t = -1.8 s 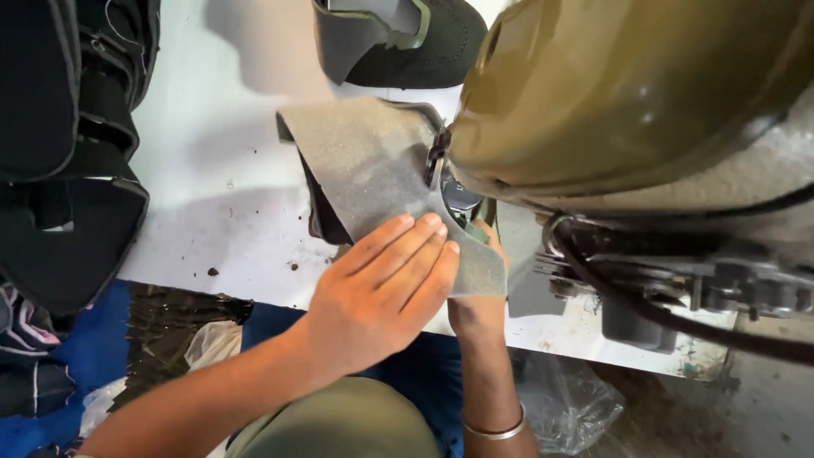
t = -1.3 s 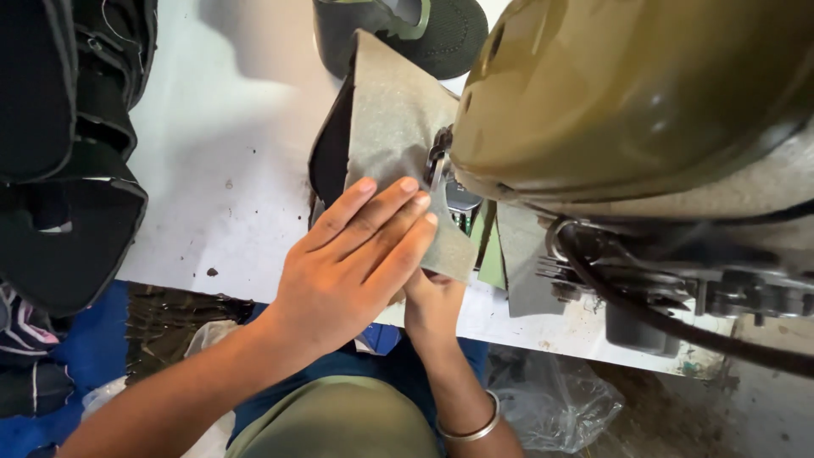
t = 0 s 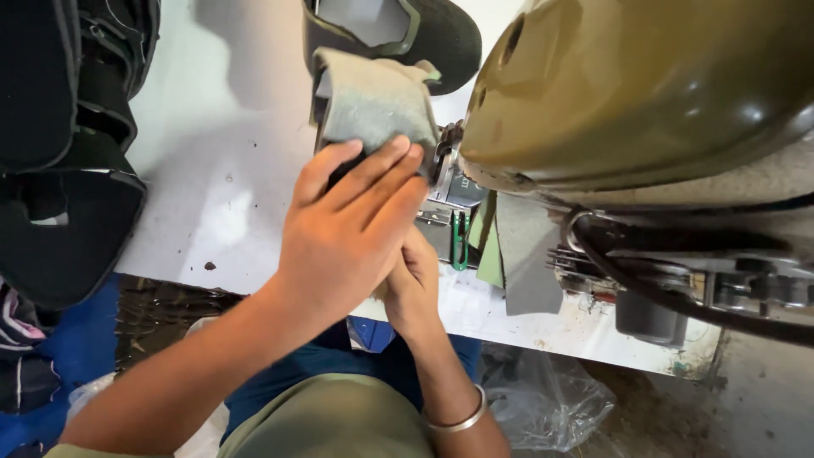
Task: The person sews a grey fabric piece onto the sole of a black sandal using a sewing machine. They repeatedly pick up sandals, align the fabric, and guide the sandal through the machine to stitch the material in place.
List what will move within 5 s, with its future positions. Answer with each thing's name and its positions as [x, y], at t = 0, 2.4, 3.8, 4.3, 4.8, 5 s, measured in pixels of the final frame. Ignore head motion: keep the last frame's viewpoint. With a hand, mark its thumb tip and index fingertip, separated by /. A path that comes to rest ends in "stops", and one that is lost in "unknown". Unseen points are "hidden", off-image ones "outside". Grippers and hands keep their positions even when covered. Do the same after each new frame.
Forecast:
black sandal upper with grey fabric attached: [375, 127] [422, 3] stops
black sandal upper with green trim: [36, 79] [36, 79] outside [325, 284] [302, 274] [310, 293]
grey fabric piece with green back: [529, 261] [529, 261] [501, 318] [427, 389] outside outside
left hand: [404, 205]/[412, 187] [371, 111]/[356, 42] outside [301, 372]/[311, 335] [339, 398]/[340, 365] [343, 425]/[353, 397]

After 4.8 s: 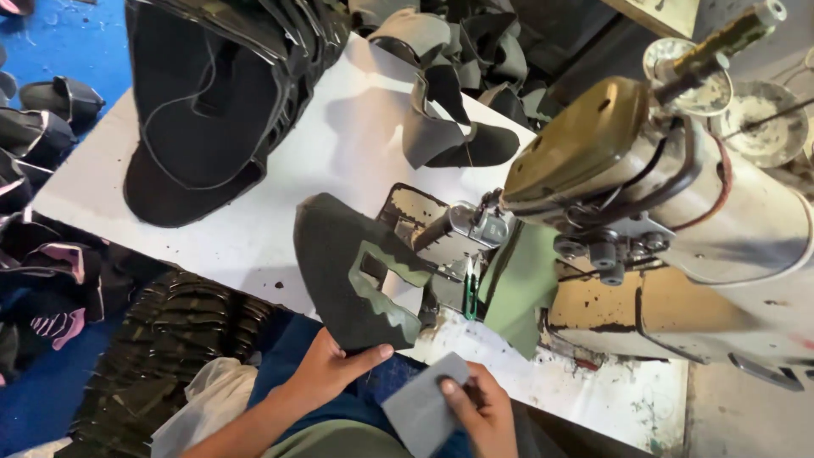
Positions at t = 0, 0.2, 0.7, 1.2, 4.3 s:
black sandal upper with green trim: [356, 274] [367, 284] [366, 292] [384, 270] [427, 162]
grey fabric piece with green back: [427, 405] [405, 402] [399, 400] [414, 379] [441, 236]
left hand: [384, 354]/[386, 333] [391, 366]/[397, 350] [390, 382]/[397, 342] [411, 349]/[417, 329] [456, 215]/[455, 197]
right hand: [451, 383]/[447, 371] [431, 369]/[423, 367] [420, 358]/[427, 370] [428, 340]/[439, 326] [779, 396]/[795, 400]

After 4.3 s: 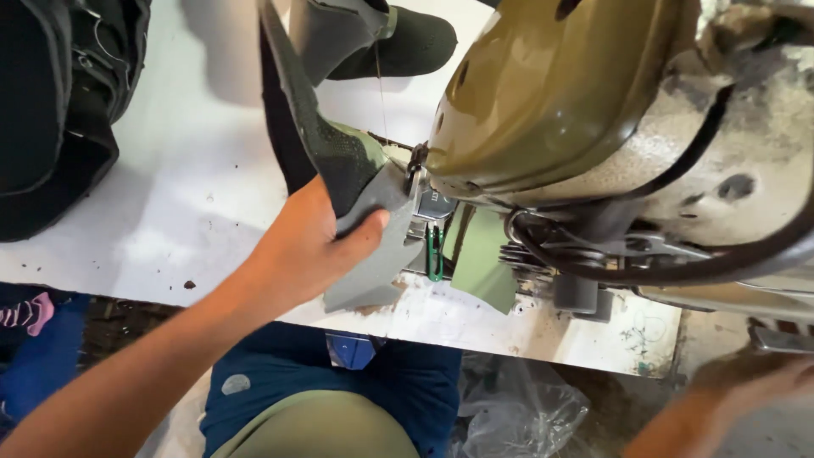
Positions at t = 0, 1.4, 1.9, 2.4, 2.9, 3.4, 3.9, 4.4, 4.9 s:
black sandal upper with green trim: [324, 140] [335, 186] [320, 210] [322, 153] [309, 177] [309, 189] [311, 178] [316, 196] [307, 176]
grey fabric piece with green back: [375, 242] [377, 296] [377, 276] [337, 258] [355, 247] [366, 252] [356, 235] [341, 195] [358, 206]
left hand: [384, 219]/[382, 187] [355, 342]/[383, 305] [360, 305]/[386, 268] [313, 266]/[364, 229] [315, 348]/[345, 302] [336, 305]/[352, 289] [342, 314]/[371, 299] [348, 262]/[288, 229] [347, 291]/[365, 242]
right hand: outside [448, 304]/[413, 285] [424, 319]/[410, 290] [369, 319]/[369, 293] [362, 303]/[360, 278] [383, 305]/[369, 298] [355, 313]/[358, 322] [400, 264]/[385, 256] [389, 247]/[370, 260]

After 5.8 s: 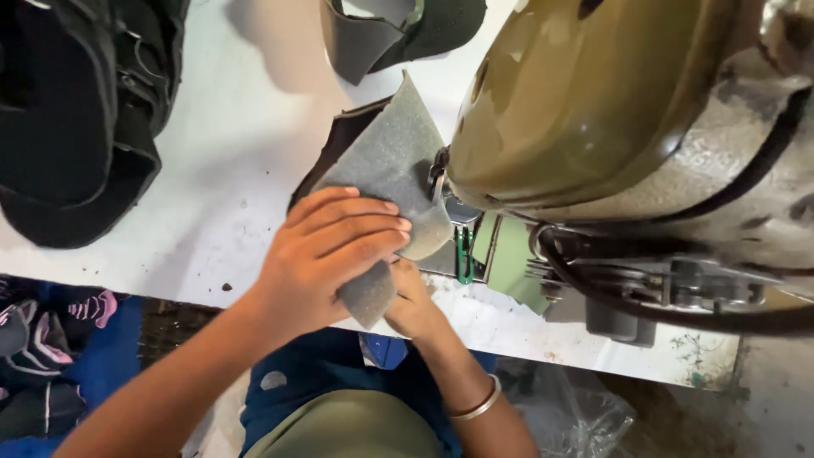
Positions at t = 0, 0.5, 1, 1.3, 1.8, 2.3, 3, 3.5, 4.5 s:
black sandal upper with green trim: [337, 146] [362, 172] [326, 142] hidden hidden hidden [342, 215] [350, 177] [334, 169]
grey fabric piece with green back: [388, 191] [376, 161] [374, 185] [380, 186] [377, 163] [373, 199] [391, 195] [411, 164] [401, 114]
left hand: [384, 262]/[400, 231] [347, 222]/[372, 204] [386, 256]/[402, 233] [391, 258]/[412, 225] [384, 243]/[414, 202] [369, 265]/[395, 221] [435, 283]/[449, 254] [424, 251]/[436, 232] [401, 204]/[412, 193]
right hand: [364, 297]/[349, 278] [328, 261]/[316, 237] [378, 279]/[363, 257] [400, 290]/[383, 272] [394, 262]/[384, 233] [392, 260]/[390, 245] [448, 283]/[459, 236] [420, 260]/[427, 229] [370, 238]/[359, 226]

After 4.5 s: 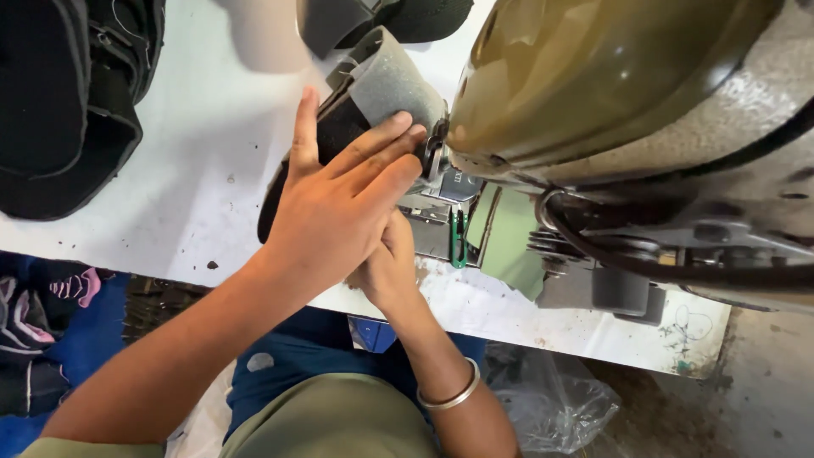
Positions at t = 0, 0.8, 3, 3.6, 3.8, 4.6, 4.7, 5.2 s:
black sandal upper with green trim: [324, 146] [338, 213] [431, 25] stops
grey fabric piece with green back: [394, 95] [366, 133] [391, 46] stops
black sandal upper with green trim: [41, 83] [41, 83] [41, 83] [41, 83] [41, 83] outside outside [155, 185]
grey fabric piece with green back: [579, 286] [579, 286] [579, 286] [300, 385] [260, 406] [411, 346] [446, 336] [384, 367]
left hand: [393, 180]/[406, 169] [402, 213]/[405, 179] [351, 143]/[328, 80] [372, 342]/[382, 305] [327, 311]/[343, 284] outside outside [148, 245]/[152, 189]
right hand: [360, 219]/[348, 208] [410, 250]/[402, 221] [781, 361]/outside [366, 424]/[362, 386] [364, 382]/[366, 378] [470, 297]/[478, 291] [473, 296]/[481, 292] [441, 311]/[445, 299]

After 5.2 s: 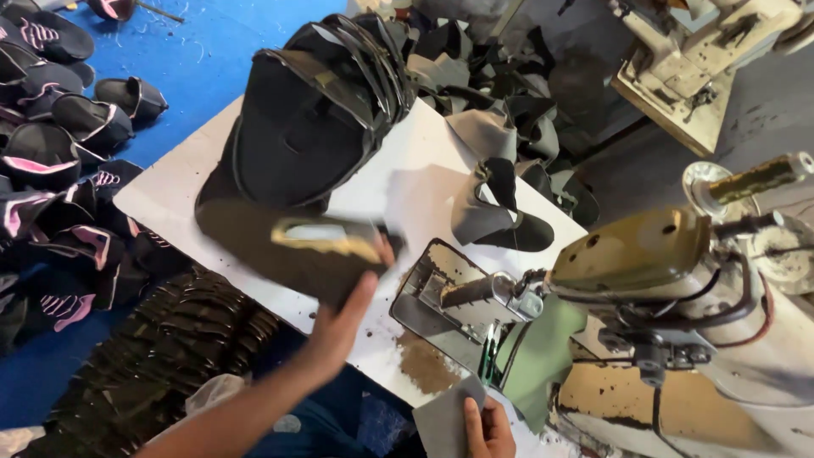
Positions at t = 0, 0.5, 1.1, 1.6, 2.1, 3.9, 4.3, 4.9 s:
black sandal upper with green trim: [303, 248] [368, 326] [384, 343] [393, 348] [439, 302] [455, 242] [450, 254] [434, 259]
grey fabric piece with green back: [452, 422] outside outside outside [434, 430] [461, 326] [472, 324] [440, 347]
left hand: [375, 284]/[378, 254] [400, 423]/[406, 403] outside/[429, 427] outside/[432, 449] [477, 371]/[487, 347] [505, 289]/[509, 277] [503, 299]/[493, 259] [456, 318]/[464, 292]
right hand: [470, 405]/[472, 397] [451, 438]/[443, 433] [448, 440]/[449, 448] [450, 455]/[461, 431] [473, 372]/[482, 360] unknown

